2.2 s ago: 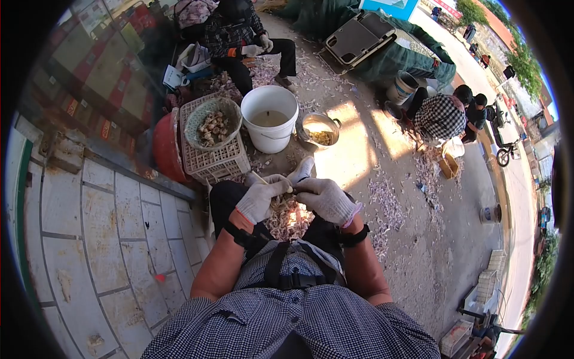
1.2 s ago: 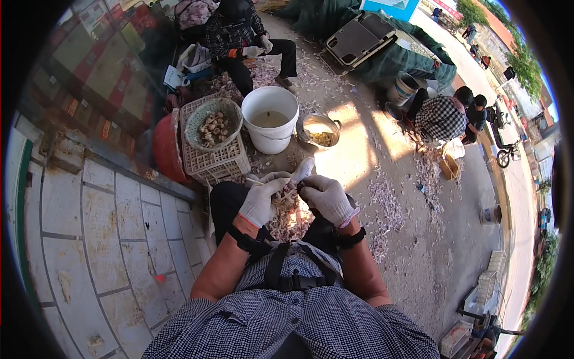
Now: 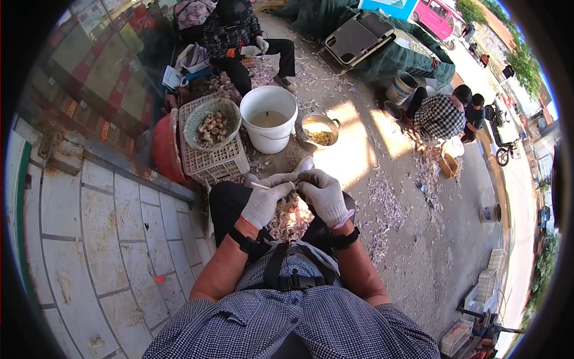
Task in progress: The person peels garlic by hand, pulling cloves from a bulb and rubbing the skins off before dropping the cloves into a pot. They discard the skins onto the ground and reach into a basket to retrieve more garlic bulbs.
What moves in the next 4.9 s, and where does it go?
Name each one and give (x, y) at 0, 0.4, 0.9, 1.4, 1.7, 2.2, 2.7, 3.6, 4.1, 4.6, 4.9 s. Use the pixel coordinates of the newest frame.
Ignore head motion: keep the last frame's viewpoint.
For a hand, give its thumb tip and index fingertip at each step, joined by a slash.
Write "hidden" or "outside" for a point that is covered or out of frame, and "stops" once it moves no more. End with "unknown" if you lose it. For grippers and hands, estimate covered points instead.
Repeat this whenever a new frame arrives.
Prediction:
garlic bulb with dry stem: (268, 188) (269, 187) (274, 190) (276, 191) (280, 191) (277, 191) (275, 191) (272, 194) (276, 192) (280, 198) (278, 198)
left hand: (291, 182)/(297, 176) (293, 184)/(293, 182) (297, 184)/(298, 182) (294, 187)/(294, 183) (299, 190)/(299, 183) (296, 188)/(297, 187) (296, 187)/(298, 187) (271, 181)/(272, 183) (273, 184)/(276, 180) (278, 187)/(283, 184) (276, 186)/(282, 185)
right hand: (301, 187)/(299, 180) (296, 188)/(295, 177) (300, 185)/(298, 181) (305, 183)/(300, 180) (305, 181)/(302, 178) (301, 186)/(296, 182) (307, 184)/(299, 181) (300, 205)/(299, 204) (304, 210)/(301, 208) (301, 215)/(301, 219) (302, 213)/(302, 217)

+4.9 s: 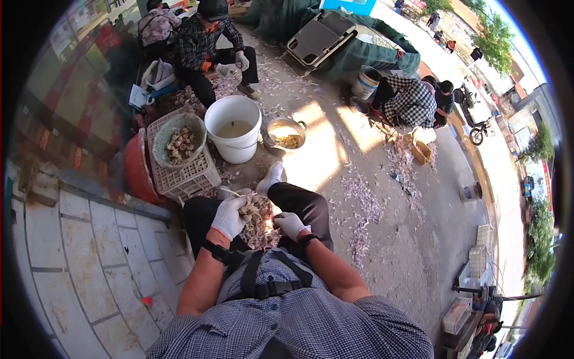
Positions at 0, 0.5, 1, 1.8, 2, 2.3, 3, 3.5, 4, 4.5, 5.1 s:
garlic bulb with dry stem: (247, 207) (247, 207) (246, 207) (243, 206) (243, 204) (240, 187) (249, 183) (245, 188) (239, 195) (243, 193) (253, 197)
left hand: (243, 196)/(249, 194) (243, 194)/(250, 194) (240, 192)/(247, 195) (234, 193)/(240, 193) (235, 193)/(240, 192) (229, 181)/(237, 175) (240, 181)/(244, 174) (235, 182)/(243, 182) (232, 180)/(241, 193) (259, 194)/(261, 191) (260, 197)/(260, 192)
right hand: (274, 219)/(275, 223) (274, 220)/(273, 221) (274, 220)/(273, 223) (273, 220)/(275, 227) (273, 221)/(274, 226) (272, 207)/(269, 203) (254, 196)/(261, 185) (264, 190)/(261, 188) (272, 184)/(266, 182) (264, 194)/(262, 193) (265, 194)/(262, 193)

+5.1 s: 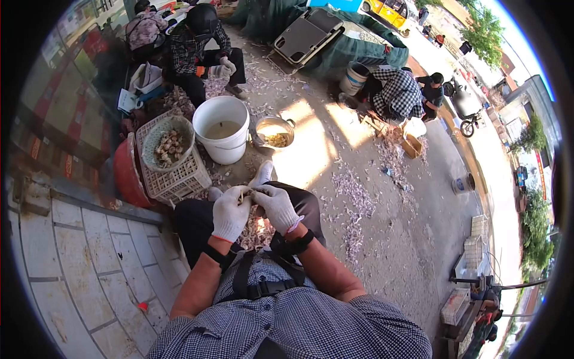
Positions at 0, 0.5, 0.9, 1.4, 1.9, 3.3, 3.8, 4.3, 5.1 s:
garlic bulb with dry stem: (241, 197) (230, 197) (229, 197) (225, 196) (224, 196) (218, 197) (218, 198) (231, 201) (231, 201)
garlic clove: (249, 191) (251, 193) (250, 193) (253, 188) (249, 189) (252, 190) (255, 190) (258, 203) hidden
left hand: (249, 197)/(248, 192) (244, 194)/(246, 187) (244, 196)/(245, 189) (242, 194)/(245, 185) (244, 190)/(247, 185) (235, 189)/(234, 185) (233, 189)/(237, 188) (232, 196)/(233, 190) (218, 187)/(232, 185)
right hand: (253, 193)/(250, 192) (256, 192)/(251, 194) (255, 192)/(250, 193) (261, 187)/(251, 189) (256, 188)/(250, 189) (256, 191)/(249, 187) (260, 189)/(253, 186) (259, 208)/(258, 205) (266, 222)/(271, 222)

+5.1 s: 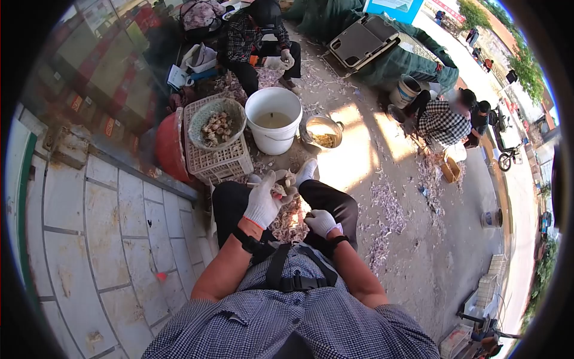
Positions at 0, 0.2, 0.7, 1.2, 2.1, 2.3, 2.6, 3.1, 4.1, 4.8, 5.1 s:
garlic clove: hidden hidden (298, 183) (299, 188) (306, 182) (304, 185) (303, 186) (303, 186) (315, 180) (305, 187) (304, 186)
left hand: (270, 174)/(284, 174) (273, 171)/(288, 173) (288, 175)/(297, 176) (295, 187)/(300, 186) (301, 185)/(300, 175) (303, 186)/(303, 180) (297, 185)/(300, 184) (298, 186)/(301, 186) (293, 181)/(292, 184) (301, 186)/(302, 181) (300, 186)/(300, 185)
right hand: (306, 218)/(310, 218) (311, 208)/(311, 211) (298, 185)/(296, 192) (303, 188)/(299, 188) (310, 182)/(308, 181) (307, 185)/(305, 183) (307, 185)/(303, 184) (307, 186)/(303, 183) (323, 180)/(315, 177) (309, 188)/(306, 184) (307, 191)/(305, 185)

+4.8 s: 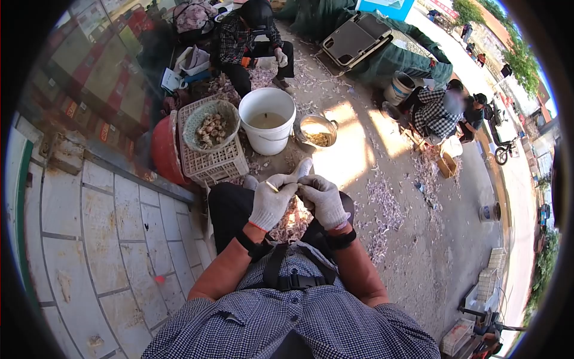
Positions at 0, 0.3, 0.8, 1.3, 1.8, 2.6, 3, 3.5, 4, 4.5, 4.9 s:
left hand: (295, 186)/(296, 180) (294, 186)/(293, 185) (290, 184)/(288, 184) (294, 182)/(292, 182) (295, 181)/(295, 182) (297, 189)/(296, 189) (294, 186)/(295, 188) (285, 180)/(286, 188) (300, 186)/(302, 187) (297, 190)/(298, 188) (296, 191)/(295, 192)

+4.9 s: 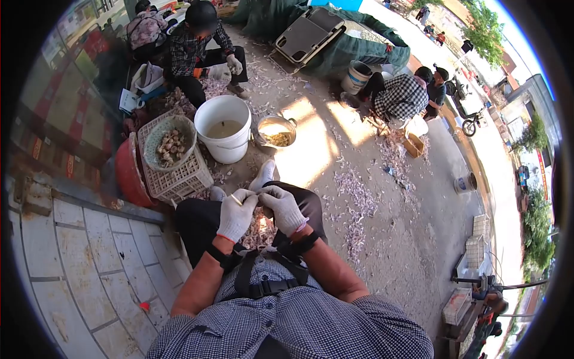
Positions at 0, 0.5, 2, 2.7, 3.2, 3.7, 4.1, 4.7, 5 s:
garlic bulb with dry stem: (239, 201) (234, 197) (232, 197) (236, 199) (237, 200) (232, 198) (230, 196) (227, 195) (223, 195)
garlic clove: (258, 196) (261, 189) (258, 188) (258, 190) (254, 191) (255, 191) (256, 189) (261, 186) (264, 184)
left hand: (254, 198)/(255, 199) (253, 190)/(258, 194) (250, 188)/(254, 189) (254, 191)/(256, 193) (249, 191)/(249, 191) (249, 192)/(253, 195) (249, 190)/(254, 192) (247, 189)/(252, 190) (241, 188)/(244, 189)
right hand: (261, 194)/(259, 194) (267, 189)/(261, 192) (264, 187)/(257, 185) (264, 190)/(256, 187) (258, 191)/(255, 185) (259, 193)/(254, 187) (260, 191)/(255, 186) (267, 188)/(260, 182) (271, 186)/(264, 184)

